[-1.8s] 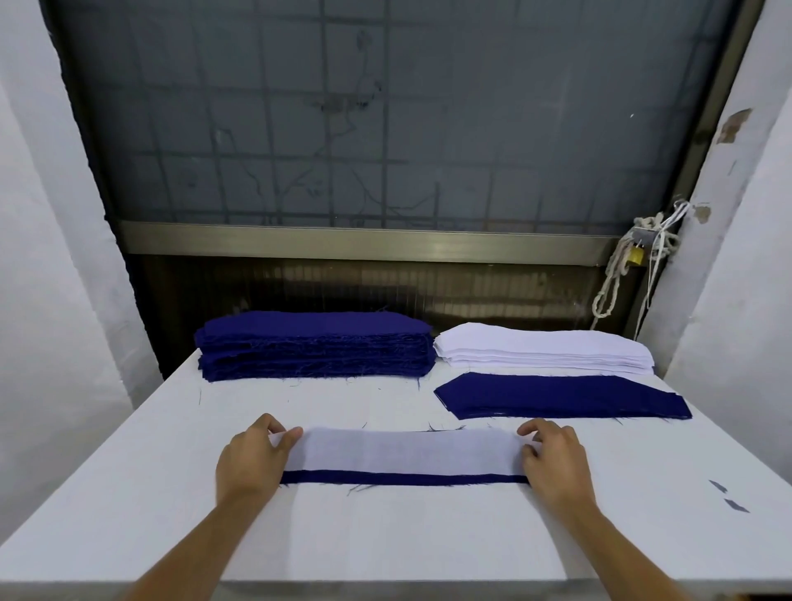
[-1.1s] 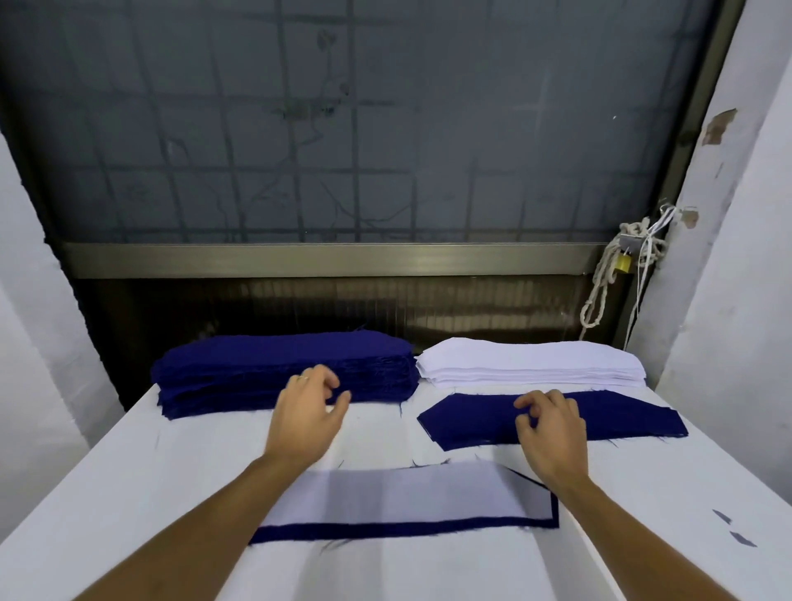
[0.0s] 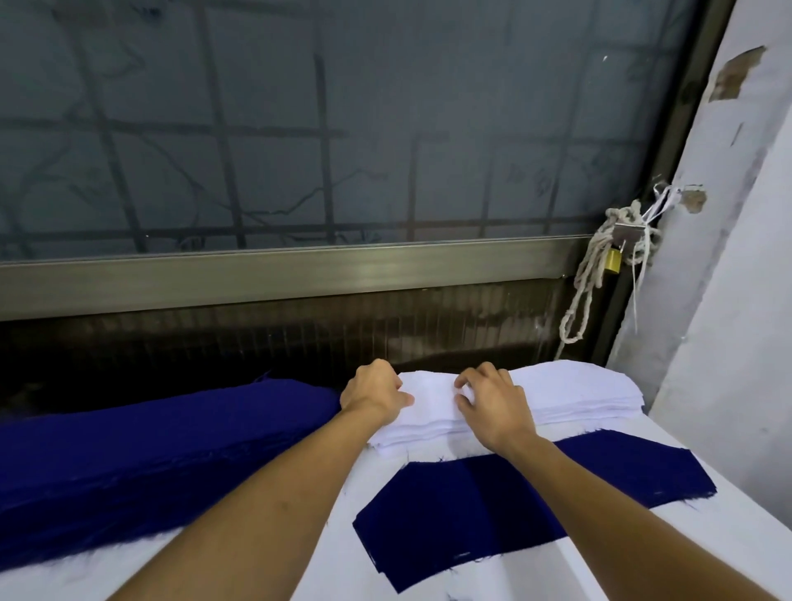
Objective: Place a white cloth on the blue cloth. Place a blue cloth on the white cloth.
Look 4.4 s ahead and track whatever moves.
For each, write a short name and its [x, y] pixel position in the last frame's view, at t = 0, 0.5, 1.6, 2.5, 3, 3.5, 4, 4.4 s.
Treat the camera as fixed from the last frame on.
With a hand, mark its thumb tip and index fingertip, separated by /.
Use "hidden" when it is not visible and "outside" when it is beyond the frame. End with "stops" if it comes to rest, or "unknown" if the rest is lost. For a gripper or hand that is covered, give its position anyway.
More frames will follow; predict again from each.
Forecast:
white cloth piece: [526, 385] [516, 386] outside outside outside outside stops
left hand: [405, 395]/[398, 389] [413, 355]/[405, 371] outside outside outside outside [3, 432]/outside [14, 437]/[7, 431]
right hand: [455, 389]/[457, 375] [440, 371]/[441, 380] [486, 580]/outside outside/[515, 594] outside/[520, 590] [360, 455]/[353, 446] [267, 401]/[279, 379] [259, 402]/[256, 374]

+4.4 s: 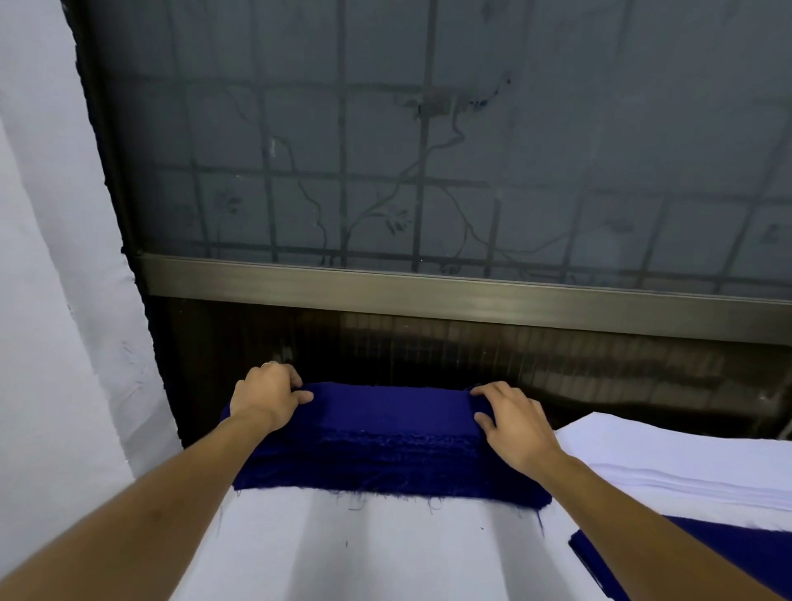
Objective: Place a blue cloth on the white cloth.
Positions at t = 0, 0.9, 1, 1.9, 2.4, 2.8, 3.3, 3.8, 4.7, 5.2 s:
blue cloth piece: [390, 409] [390, 409] [390, 409] [395, 410] [399, 410] [388, 404] [381, 406] [418, 423] outside outside
left hand: [308, 393]/[303, 388] [308, 397]/[316, 380] [308, 397]/[321, 381] [319, 375]/[318, 374] [322, 380]/[317, 378] [344, 378]/[347, 377] [327, 342]/[310, 335] [310, 353]/[290, 354] [371, 573]/outside outside
right hand: [476, 409]/[471, 385] [478, 416]/[464, 387] [478, 415]/[465, 387] [477, 415]/[465, 388] [478, 417]/[464, 389] [386, 400]/[375, 358] [426, 392]/[420, 394] [537, 433]/[539, 451] outside outside

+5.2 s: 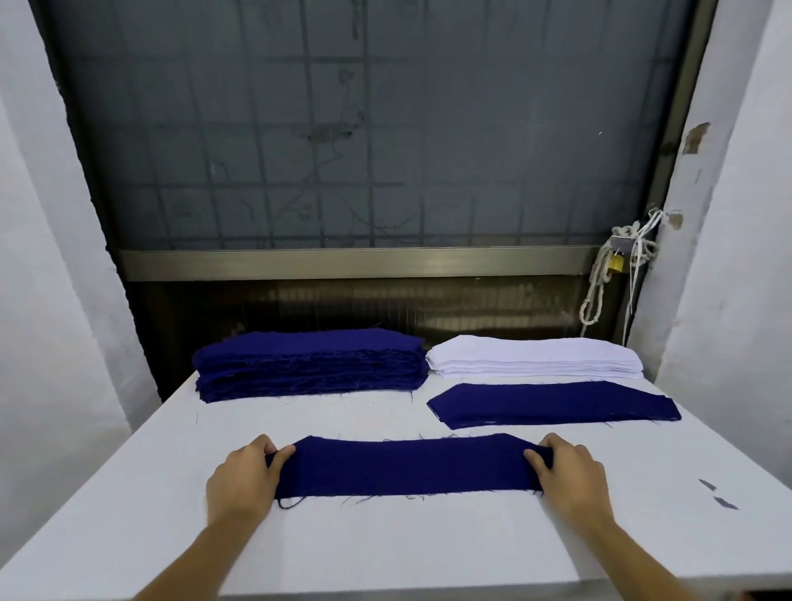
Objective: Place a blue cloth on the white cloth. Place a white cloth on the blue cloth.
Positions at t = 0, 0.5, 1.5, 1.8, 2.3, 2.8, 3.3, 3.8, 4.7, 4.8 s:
blue cloth piece: [412, 466] [412, 466] [424, 456] [496, 407] [538, 421] [534, 422] stops
left hand: [285, 442]/[270, 466] [278, 450]/[273, 461] [309, 430]/[297, 452] [386, 380]/[389, 393] [440, 382]/[443, 381] [438, 391]/[442, 387] [436, 389]/[439, 385] [417, 366]/[420, 356] [242, 340]/[236, 336] [243, 339]/[236, 332]
right hand: [531, 448]/[540, 461] [529, 447]/[533, 452] [543, 435]/[544, 435] [614, 393]/[615, 394] [655, 393]/[655, 397] [655, 397]/[662, 395] [653, 403]/[634, 397] [571, 374]/[565, 370] [336, 334]/[338, 332] [332, 336]/[332, 332]

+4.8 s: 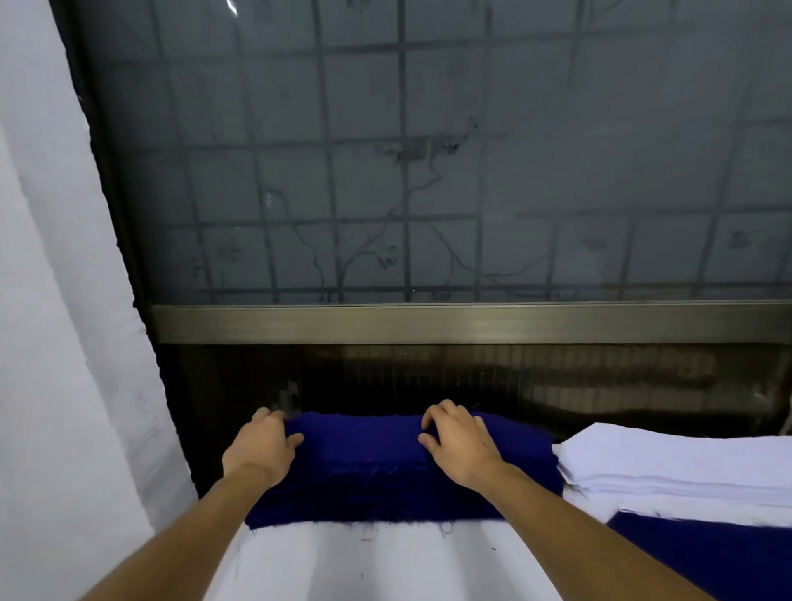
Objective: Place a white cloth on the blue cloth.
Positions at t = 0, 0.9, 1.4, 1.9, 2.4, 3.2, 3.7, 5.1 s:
blue cloth piece: [396, 439] [397, 439] [401, 438] [398, 437] [399, 437] [415, 430] [501, 544] outside
left hand: [300, 430]/[289, 416] [305, 426]/[299, 423] [295, 413]/[299, 421] [337, 416]/[339, 380] [385, 409]/[382, 404] [295, 406]/[288, 398] [342, 515]/[336, 543] outside
right hand: [421, 430]/[420, 421] [419, 432]/[404, 413] [396, 416]/[393, 408] [394, 412]/[392, 411] [402, 414]/[401, 403] [533, 417]/[534, 425] [682, 536]/[688, 550] outside

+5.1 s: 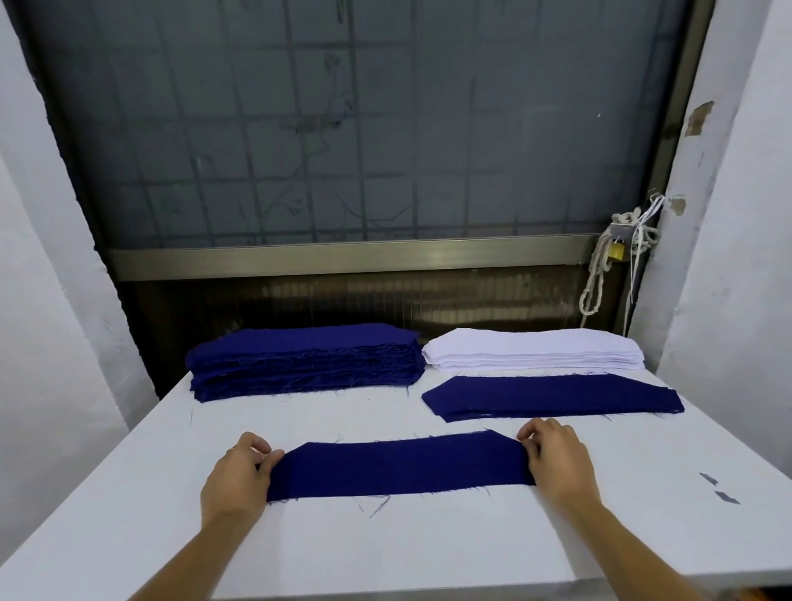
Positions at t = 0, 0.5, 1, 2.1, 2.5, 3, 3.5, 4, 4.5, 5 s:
white cloth piece: [533, 343] [533, 343] [533, 343] [532, 341] [538, 340] [504, 327] [452, 337] [410, 413] [408, 459] [405, 462]
left hand: [274, 448]/[265, 457] [333, 379]/[327, 381] [461, 329]/[452, 334] [468, 326]/[465, 323] [475, 321]/[472, 320] [456, 293]/[449, 304] [374, 304]/[369, 312] [303, 397]/[268, 415] [292, 436]/[275, 460] [276, 454]/[272, 454]
right hand: [537, 441]/[523, 442] [534, 384]/[525, 381] [520, 335]/[521, 334] [510, 340]/[510, 330] [490, 329]/[488, 308] [506, 315]/[507, 323] [506, 338]/[516, 355] [517, 413]/[532, 434] [521, 456]/[539, 470] [536, 454]/[539, 462]

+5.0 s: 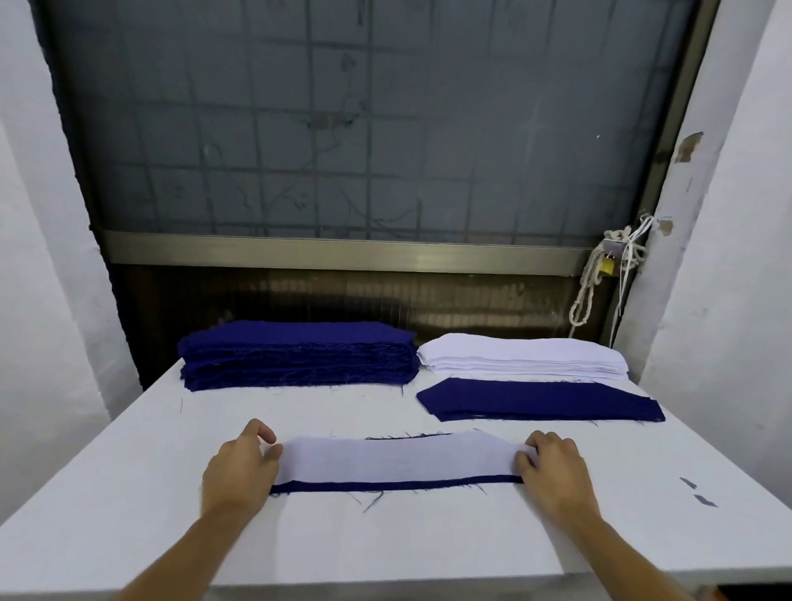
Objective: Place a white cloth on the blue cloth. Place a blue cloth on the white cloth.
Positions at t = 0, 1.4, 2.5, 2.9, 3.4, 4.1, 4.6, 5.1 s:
white cloth piece: [523, 349] [523, 349] [500, 333] [462, 317] [411, 356] [393, 453] [393, 457] [388, 457]
left hand: [271, 445]/[267, 445] [451, 333]/[442, 338] [456, 300]/[452, 308] [400, 281]/[394, 293] [310, 336]/[304, 350] [279, 421]/[263, 438] [279, 428]/[265, 446] [263, 444]/[261, 435]
right hand: [528, 455]/[530, 463] [510, 341]/[511, 339] [492, 321]/[490, 327] [502, 322]/[503, 329] [502, 368]/[507, 395] [509, 451]/[517, 453] [515, 455]/[526, 468] [515, 456]/[504, 458]

